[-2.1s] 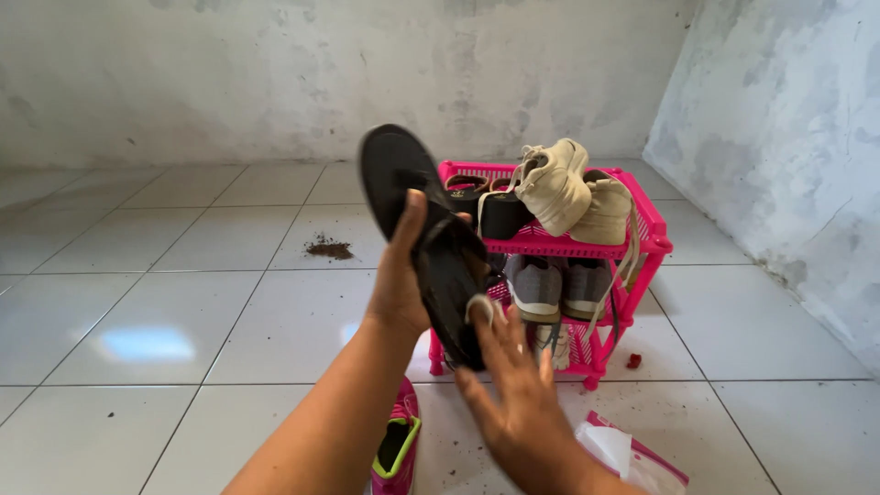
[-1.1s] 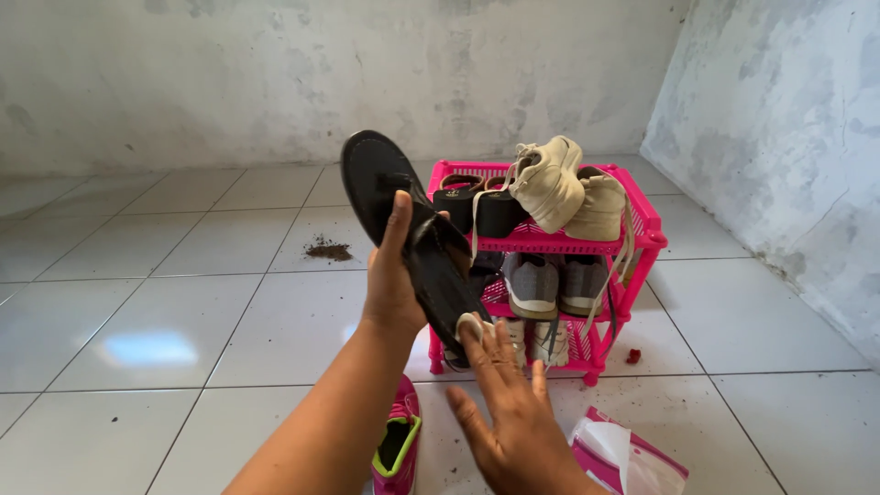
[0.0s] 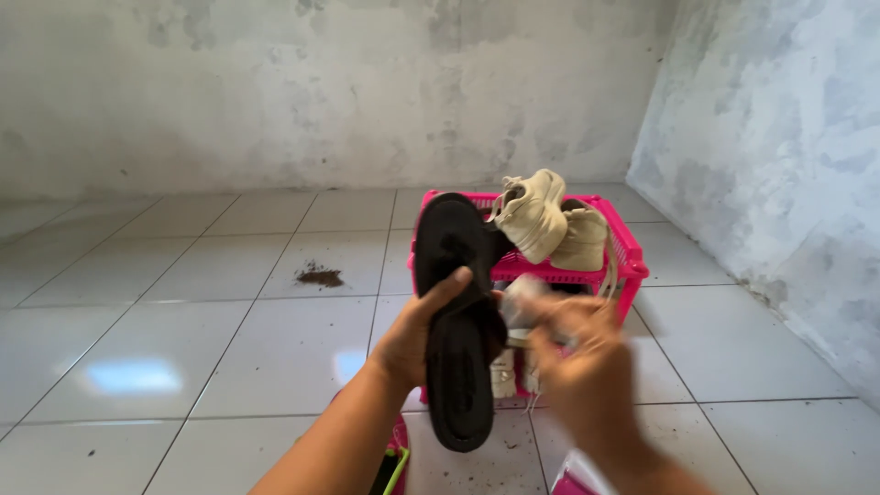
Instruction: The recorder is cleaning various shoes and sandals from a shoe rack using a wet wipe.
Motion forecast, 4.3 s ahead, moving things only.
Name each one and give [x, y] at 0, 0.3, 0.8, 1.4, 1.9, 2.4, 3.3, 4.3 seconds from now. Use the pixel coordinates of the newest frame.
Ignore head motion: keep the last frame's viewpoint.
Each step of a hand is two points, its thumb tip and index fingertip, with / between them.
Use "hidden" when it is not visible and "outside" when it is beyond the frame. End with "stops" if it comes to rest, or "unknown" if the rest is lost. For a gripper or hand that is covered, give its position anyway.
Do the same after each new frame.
black thong sandal: [459, 319] [511, 355] [511, 390] [503, 403] [503, 360] [504, 402] [505, 363] [485, 343]
white wet wipe: [524, 298] [557, 268] [542, 288] [523, 329] [540, 309] [515, 336] [546, 309] [567, 302]
left hand: [460, 272]/[493, 296] [532, 311]/[546, 321] [558, 356]/[553, 357] [557, 383]/[554, 366] [540, 327]/[537, 336] [548, 373]/[546, 355] [536, 328]/[536, 336] [438, 255]/[513, 288]
right hand: [533, 332]/[525, 304] [562, 288]/[562, 265] [555, 293]/[543, 285] [540, 333]/[527, 327] [547, 324]/[546, 310] [528, 331]/[521, 323] [547, 320]/[558, 308] [575, 310]/[565, 288]

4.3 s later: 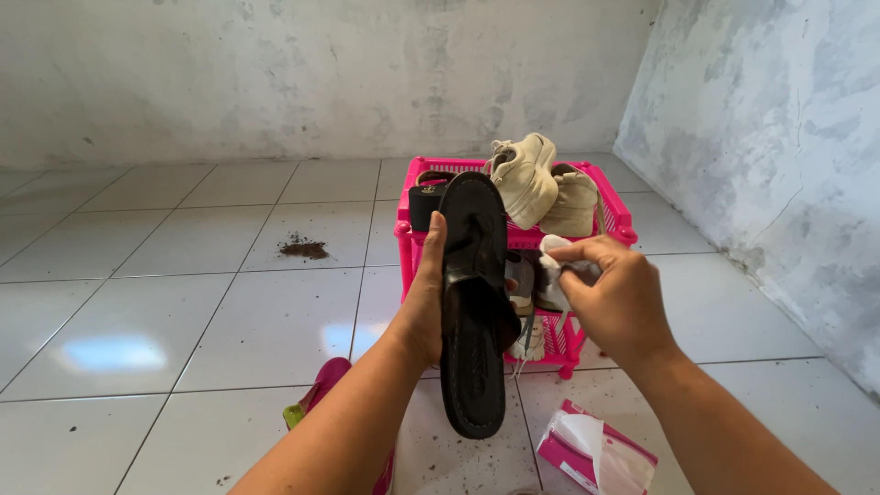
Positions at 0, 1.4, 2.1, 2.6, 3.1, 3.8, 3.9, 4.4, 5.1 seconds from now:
black thong sandal: [474, 302] [458, 282] [473, 263] [494, 288] [517, 328] [511, 309] [499, 297] [478, 284] [461, 273]
white wet wipe: [555, 261] [517, 293] [538, 262] [578, 216] [535, 231] [562, 224] [546, 250] [511, 293] [540, 292]
left hand: [425, 214]/[502, 248] [392, 212]/[467, 225] [401, 209]/[445, 201] [483, 238]/[491, 216] [532, 285]/[539, 260] [512, 266]/[520, 241] [490, 250]/[496, 226] [456, 231]/[463, 214] [407, 222]/[422, 207]
right hand: [563, 269]/[553, 247] [534, 299]/[511, 283] [528, 268]/[511, 259] [588, 224]/[586, 193] [560, 248]/[534, 224] [567, 246]/[556, 227] [551, 271]/[538, 255] [523, 322]/[511, 316] [557, 324]/[535, 315]

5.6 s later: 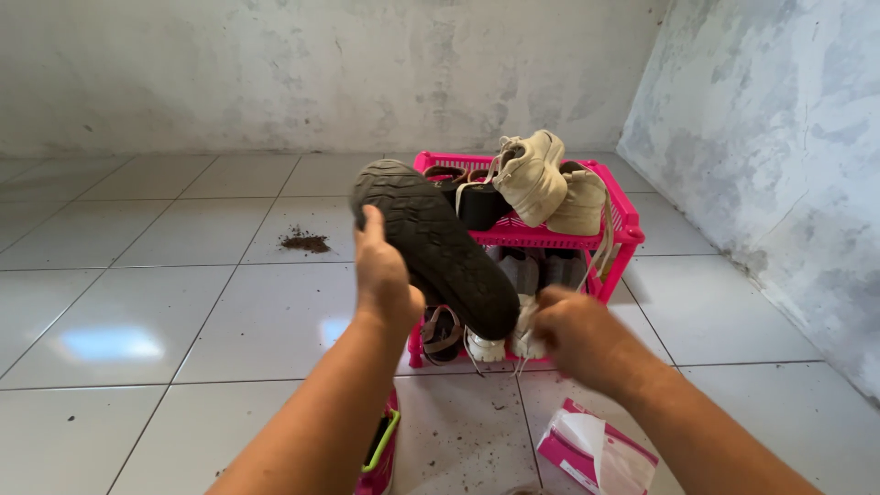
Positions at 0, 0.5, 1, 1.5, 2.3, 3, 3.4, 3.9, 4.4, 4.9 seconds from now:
black thong sandal: [436, 247] [418, 240] [454, 244] [467, 246] [506, 304] [541, 310] [528, 305] [440, 246] [437, 243] [451, 246]
white wet wipe: [528, 327] [502, 300] [475, 271] [483, 252] [492, 254] [584, 201] [582, 201] [528, 321] [511, 264] [513, 262]
left hand: [366, 203]/[385, 191] [335, 207]/[359, 194] [412, 228]/[421, 211] [445, 233]/[474, 221] [435, 215]/[511, 227] [544, 332]/[555, 245] [524, 307]/[537, 239] [422, 224]/[407, 182] [424, 222]/[399, 191] [438, 228]/[415, 194]
right hand: [550, 346]/[533, 341] [512, 325]/[495, 318] [482, 304]/[465, 285] [490, 305]/[470, 262] [502, 290]/[484, 271] [596, 221]/[574, 201] [589, 218]/[574, 197] [534, 335]/[521, 319] [522, 291]/[507, 262] [519, 290]/[504, 260]

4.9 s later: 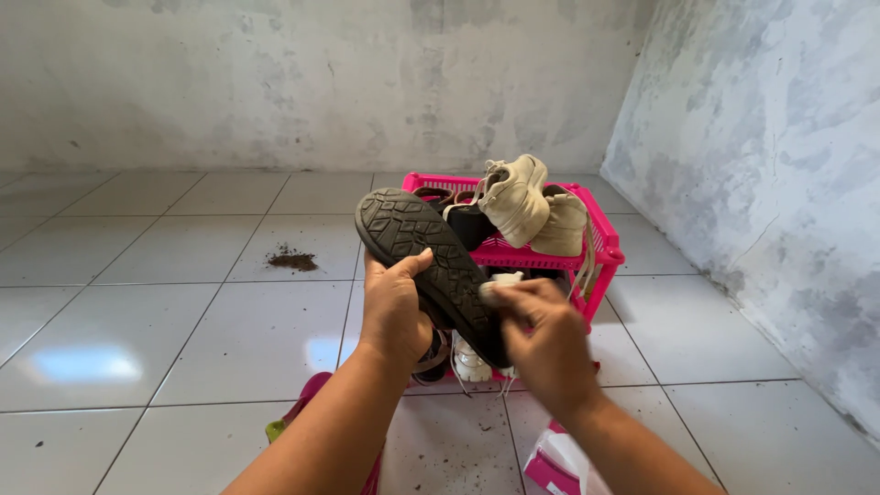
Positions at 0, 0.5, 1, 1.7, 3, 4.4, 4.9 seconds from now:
black thong sandal: [440, 271] [429, 271] [474, 250] [488, 277] [477, 277] [483, 310] [484, 325]
white wet wipe: [500, 287] [508, 291] [536, 335] [476, 296] hidden [541, 255] [550, 262]
left hand: [427, 253]/[406, 219] [408, 249]/[386, 225] [435, 254]/[440, 258] [463, 279]/[466, 257] [444, 266]/[447, 254] [474, 284]/[469, 260] [471, 285]/[476, 276]
right hand: [506, 315]/[492, 285] [477, 363]/[501, 297] [536, 287]/[512, 295] [481, 355]/[468, 314] [473, 352]/[481, 278] [538, 272]/[533, 249] [559, 273]/[565, 256]

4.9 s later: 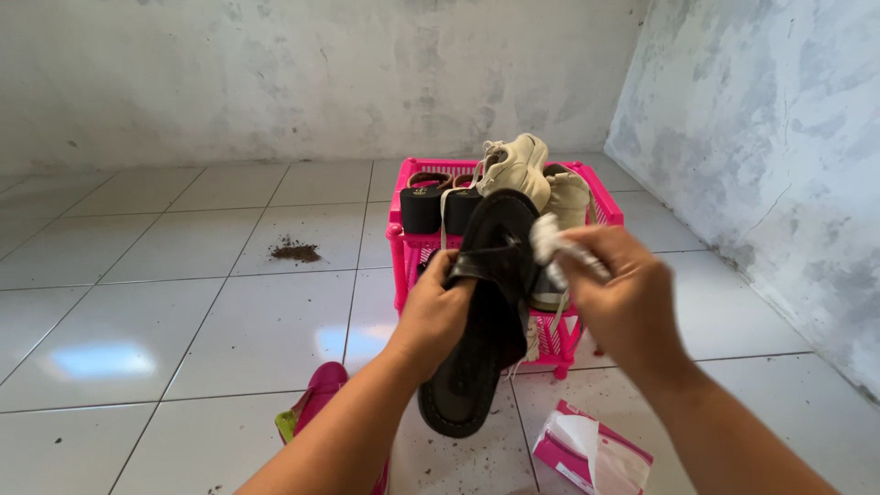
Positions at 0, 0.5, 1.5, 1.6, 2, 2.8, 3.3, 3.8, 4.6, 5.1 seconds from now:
black thong sandal: [488, 309] [508, 329] [509, 332] [509, 335] [507, 333] [495, 339] [477, 284] [510, 326] [483, 369] [455, 346]
white wet wipe: [553, 243] [523, 266] [530, 273] [521, 276] [557, 252] [542, 263] [552, 249] [564, 233] [573, 356] [523, 413]
left hand: [474, 269]/[478, 260] [495, 284]/[495, 265] [494, 287]/[492, 274] [491, 288]/[489, 274] [483, 293]/[487, 277] [469, 299]/[482, 290] [458, 280]/[464, 255] [505, 310]/[497, 276] [471, 336]/[468, 326] [444, 331]/[446, 322]
right hand: [562, 254]/[568, 236] [523, 271]/[530, 261] [523, 280]/[522, 268] [518, 275]/[522, 267] [560, 249]/[569, 238] [540, 263]/[541, 249] [490, 353]/[464, 317] [574, 243]/[561, 227] [550, 323]/[547, 328] [474, 377]/[482, 402]

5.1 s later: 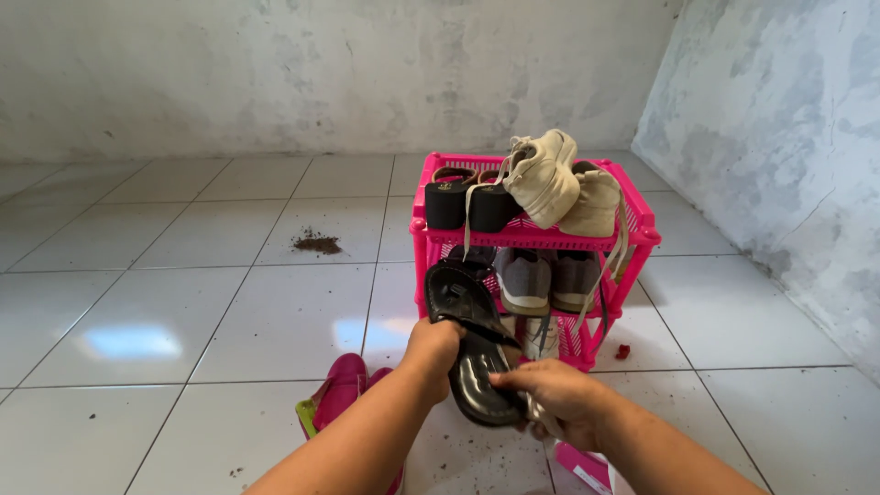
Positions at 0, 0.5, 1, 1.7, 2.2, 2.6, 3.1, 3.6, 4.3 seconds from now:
black thong sandal: [474, 344] [511, 308] [528, 295] [526, 292] [486, 280] [475, 288] [453, 268] stops
black thong sandal: [470, 260] [470, 260] [470, 242] [450, 251] [352, 225] [285, 240] [257, 244] [475, 270] [541, 338]
white wet wipe: [542, 415] [578, 361] [605, 356] [612, 350] [556, 333] [505, 343] [532, 284] [624, 207] [608, 284]
left hand: [462, 328]/[465, 320] [436, 303]/[426, 296] [455, 277]/[439, 277] [463, 302]/[468, 301] [375, 257]/[372, 266] [321, 270]/[315, 279] [322, 233]/[331, 240] [479, 323]/[501, 289] [576, 427]/[570, 326]
right hand: [492, 376]/[499, 401] [534, 321]/[536, 337] [559, 310]/[565, 331] [571, 306]/[577, 328] [530, 290]/[527, 309] [494, 303]/[492, 313] [530, 265]/[522, 263] [623, 203]/[629, 190] [622, 296]/[617, 273]

